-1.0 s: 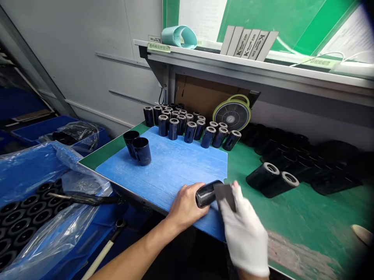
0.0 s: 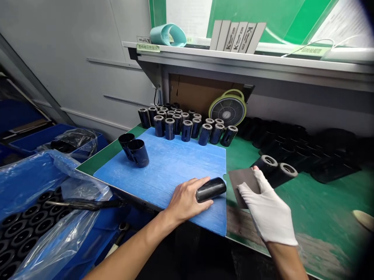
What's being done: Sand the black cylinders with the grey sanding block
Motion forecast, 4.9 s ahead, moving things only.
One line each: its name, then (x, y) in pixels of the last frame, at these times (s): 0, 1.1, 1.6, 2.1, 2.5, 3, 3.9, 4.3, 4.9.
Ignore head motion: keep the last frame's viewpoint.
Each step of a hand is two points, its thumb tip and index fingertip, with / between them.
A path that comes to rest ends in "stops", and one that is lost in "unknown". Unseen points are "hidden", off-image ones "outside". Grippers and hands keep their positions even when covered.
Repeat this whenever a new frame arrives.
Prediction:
black cylinder: (211, 190) (211, 193) (209, 189) (209, 191) (210, 192) (211, 187) (209, 176) stops
grey sanding block: hidden (234, 199) (227, 184) (226, 178) (234, 189) (266, 221) (221, 195) (214, 169) (216, 185)
left hand: (211, 204)/(210, 179) (210, 204)/(212, 182) (210, 203)/(212, 181) (211, 204)/(211, 181) (212, 205)/(212, 182) (210, 179)/(212, 166) (205, 152)/(212, 162) stops

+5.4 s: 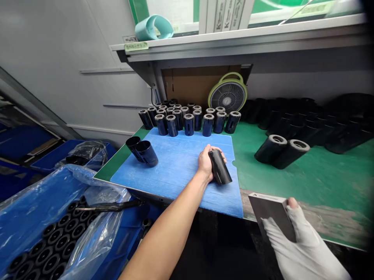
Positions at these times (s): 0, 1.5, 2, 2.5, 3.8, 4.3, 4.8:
black cylinder: (220, 167) (219, 170) (222, 170) (219, 176) (208, 172) stops
grey sanding block: (272, 219) (220, 154) (238, 198) hidden hidden (225, 189) (231, 197)
left hand: (211, 144)/(220, 151) (212, 146)/(219, 153) (211, 143)/(221, 153) (221, 156)/(228, 164) (196, 149)/(206, 157) stops
right hand: (275, 233)/(276, 203) (227, 163)/(224, 143) (241, 190)/(241, 165) unknown

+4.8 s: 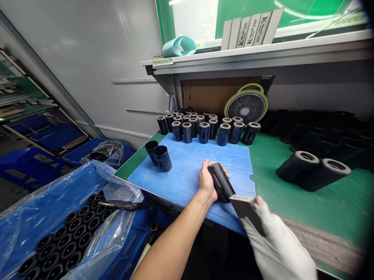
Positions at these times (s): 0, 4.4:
black cylinder: (221, 183) (230, 196)
grey sanding block: (247, 213) (269, 202)
left hand: (208, 159)/(218, 166) (220, 174)/(236, 186)
right hand: (254, 217)/(257, 191) (260, 207)/(278, 184)

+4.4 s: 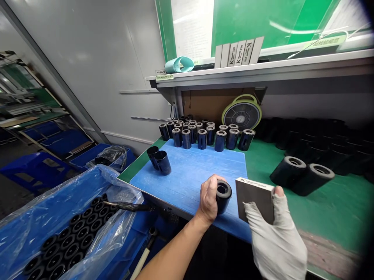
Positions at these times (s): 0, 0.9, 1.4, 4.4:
black cylinder: (222, 197) (222, 199) (222, 195) (213, 186)
grey sanding block: (255, 201) (244, 210) (268, 218) hidden
left hand: (213, 177)/(228, 188) (213, 177)/(228, 189) (212, 177)/(229, 190) (197, 161)/(211, 166)
right hand: (248, 206)/(262, 185) (240, 207)/(263, 188) (264, 232)/(294, 212) unknown

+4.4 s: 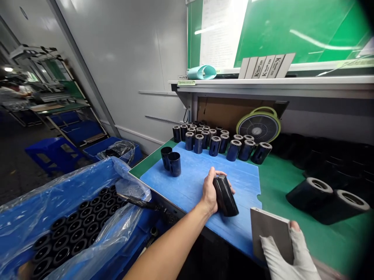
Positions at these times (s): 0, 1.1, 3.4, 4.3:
black cylinder: (225, 195) (227, 190) (227, 189) (223, 184)
grey sanding block: hidden (242, 218) (280, 262) (239, 205)
left hand: (211, 166)/(225, 174) (221, 163)/(229, 175) (217, 162)/(228, 175) (214, 160)/(225, 171)

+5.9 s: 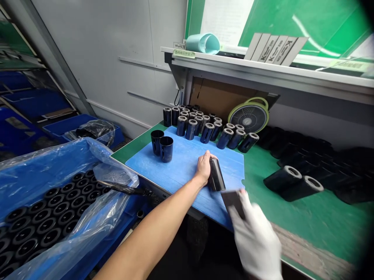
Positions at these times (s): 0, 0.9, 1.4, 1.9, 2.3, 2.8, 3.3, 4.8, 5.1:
black cylinder: (216, 174) (215, 173) (221, 179) (227, 200) (232, 196) (231, 197) (231, 200) (222, 189) (221, 191)
grey sanding block: (234, 205) (225, 180) (240, 192) (257, 205) (272, 218) (251, 202) (249, 213) (233, 179) (231, 179)
left hand: (208, 147)/(217, 160) (208, 148)/(218, 159) (216, 152)/(220, 165) (231, 207)/(221, 183) (236, 210)/(229, 189) (236, 211)/(232, 191) (234, 208)/(232, 190) (231, 205)/(229, 190) (231, 205)/(227, 194)
right hand: (239, 203)/(233, 184) (229, 182)/(225, 165) unknown

